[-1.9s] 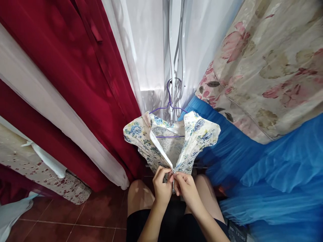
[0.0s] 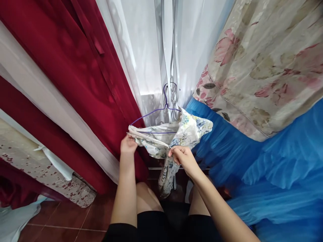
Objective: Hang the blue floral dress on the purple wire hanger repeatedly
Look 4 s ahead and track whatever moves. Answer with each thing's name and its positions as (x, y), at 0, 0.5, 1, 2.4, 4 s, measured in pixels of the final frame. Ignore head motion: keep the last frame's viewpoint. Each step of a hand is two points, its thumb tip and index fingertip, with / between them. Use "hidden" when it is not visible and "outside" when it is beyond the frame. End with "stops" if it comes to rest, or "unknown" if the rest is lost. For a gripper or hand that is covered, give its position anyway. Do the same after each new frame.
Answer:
blue floral dress: (173, 143) (177, 169) (198, 183) (172, 147) (185, 158)
purple wire hanger: (166, 117) (166, 117) (166, 117) (167, 114) (198, 115)
left hand: (128, 130)/(128, 132) (165, 153)/(167, 156) (193, 176)/(194, 178) (137, 118)/(132, 114) (145, 142)/(161, 144)
right hand: (172, 150)/(170, 157) (184, 176)/(184, 179) (197, 167)/(199, 173) (204, 129)/(198, 125) (245, 135)/(244, 136)

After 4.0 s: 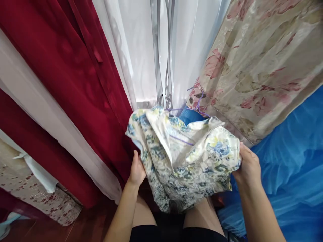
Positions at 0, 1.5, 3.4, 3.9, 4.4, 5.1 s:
blue floral dress: (179, 165) (177, 156) (187, 164) (190, 193) (190, 199) (160, 157)
purple wire hanger: (191, 122) (172, 127) stops
left hand: (140, 149)/(156, 150) (173, 186)/(173, 189) (156, 154)/(158, 155) (189, 173)/(192, 162) unknown
right hand: (234, 142)/(233, 143) (172, 182)/(172, 193) (204, 165)/(203, 174) (197, 174)/(178, 184) (203, 191)/(206, 194) (182, 144)/(181, 147)

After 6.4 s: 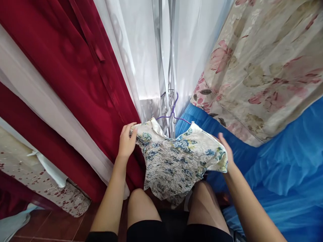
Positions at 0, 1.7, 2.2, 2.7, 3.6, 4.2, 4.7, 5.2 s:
blue floral dress: (177, 158) hidden (158, 164) (162, 159) (166, 151) (162, 150) (175, 157) (179, 186)
purple wire hanger: (173, 121) hidden (166, 121) stops
right hand: (222, 135)/(206, 138) (215, 196)/(195, 190) (179, 178)/(180, 184) (173, 175)/(180, 186) (170, 129)/(167, 136) (169, 147)/(171, 153) (176, 163)/(177, 171) (179, 176)/(174, 178)

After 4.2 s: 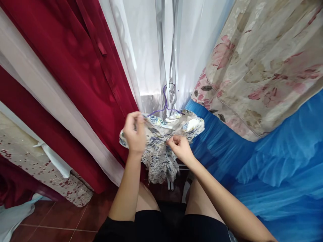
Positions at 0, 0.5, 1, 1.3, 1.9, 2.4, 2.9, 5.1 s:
blue floral dress: (161, 143) (174, 151) (178, 176) (182, 190) (187, 148) (175, 154) (170, 145) (172, 150)
purple wire hanger: (166, 113) (166, 113) (166, 113) (166, 113) (164, 118) (163, 120) (166, 116) (172, 110)
left hand: (141, 117)/(143, 116) (140, 142)/(141, 142) (181, 152)/(184, 156) (180, 174)/(183, 181) (162, 156)/(165, 153) (137, 153)/(138, 152) (134, 117)/(138, 114) (135, 150)/(143, 143)
right hand: (168, 141)/(171, 146) (174, 157)/(175, 163) (177, 168)/(173, 169) (184, 181)/(179, 180) (201, 115)/(203, 115) (190, 124)/(183, 119) (191, 124)/(186, 121) (226, 124)/(224, 128)

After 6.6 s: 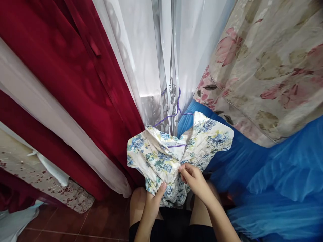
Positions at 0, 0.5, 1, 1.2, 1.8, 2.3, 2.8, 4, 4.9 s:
blue floral dress: (174, 160) (184, 148) (178, 152) (178, 153) (180, 157) (178, 146) (187, 158) (189, 179) (179, 163)
left hand: (164, 182)/(161, 175) (183, 176)/(184, 175) (185, 185)/(186, 184) (185, 187)/(186, 187) (180, 132)/(180, 133) (134, 123)/(136, 124) (151, 154)/(152, 155) (152, 172)/(150, 173) (151, 127)/(154, 125)
right hand: (179, 166)/(181, 176) (183, 175)/(185, 179) (187, 132)/(185, 135) (186, 128)/(185, 132) (184, 136)/(186, 141) (181, 149)/(182, 155) (201, 167)/(204, 174) (215, 163)/(214, 165) (217, 147)/(224, 121)

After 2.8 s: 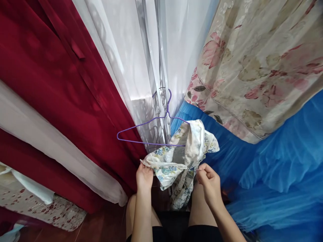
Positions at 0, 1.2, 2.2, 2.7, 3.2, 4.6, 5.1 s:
blue floral dress: (182, 160) (185, 182) (174, 167) (191, 168) (171, 164) hidden hidden
purple wire hanger: (164, 129) (164, 129) (173, 125) (167, 123) (166, 123) hidden hidden
left hand: (145, 159)/(147, 160) (148, 178)/(145, 179) (143, 132)/(147, 129) (129, 133)/(133, 133) (122, 148)/(123, 143) unknown
right hand: (196, 168)/(199, 175) (209, 164)/(209, 166) (210, 148)/(215, 122) (215, 125)/(204, 134) unknown

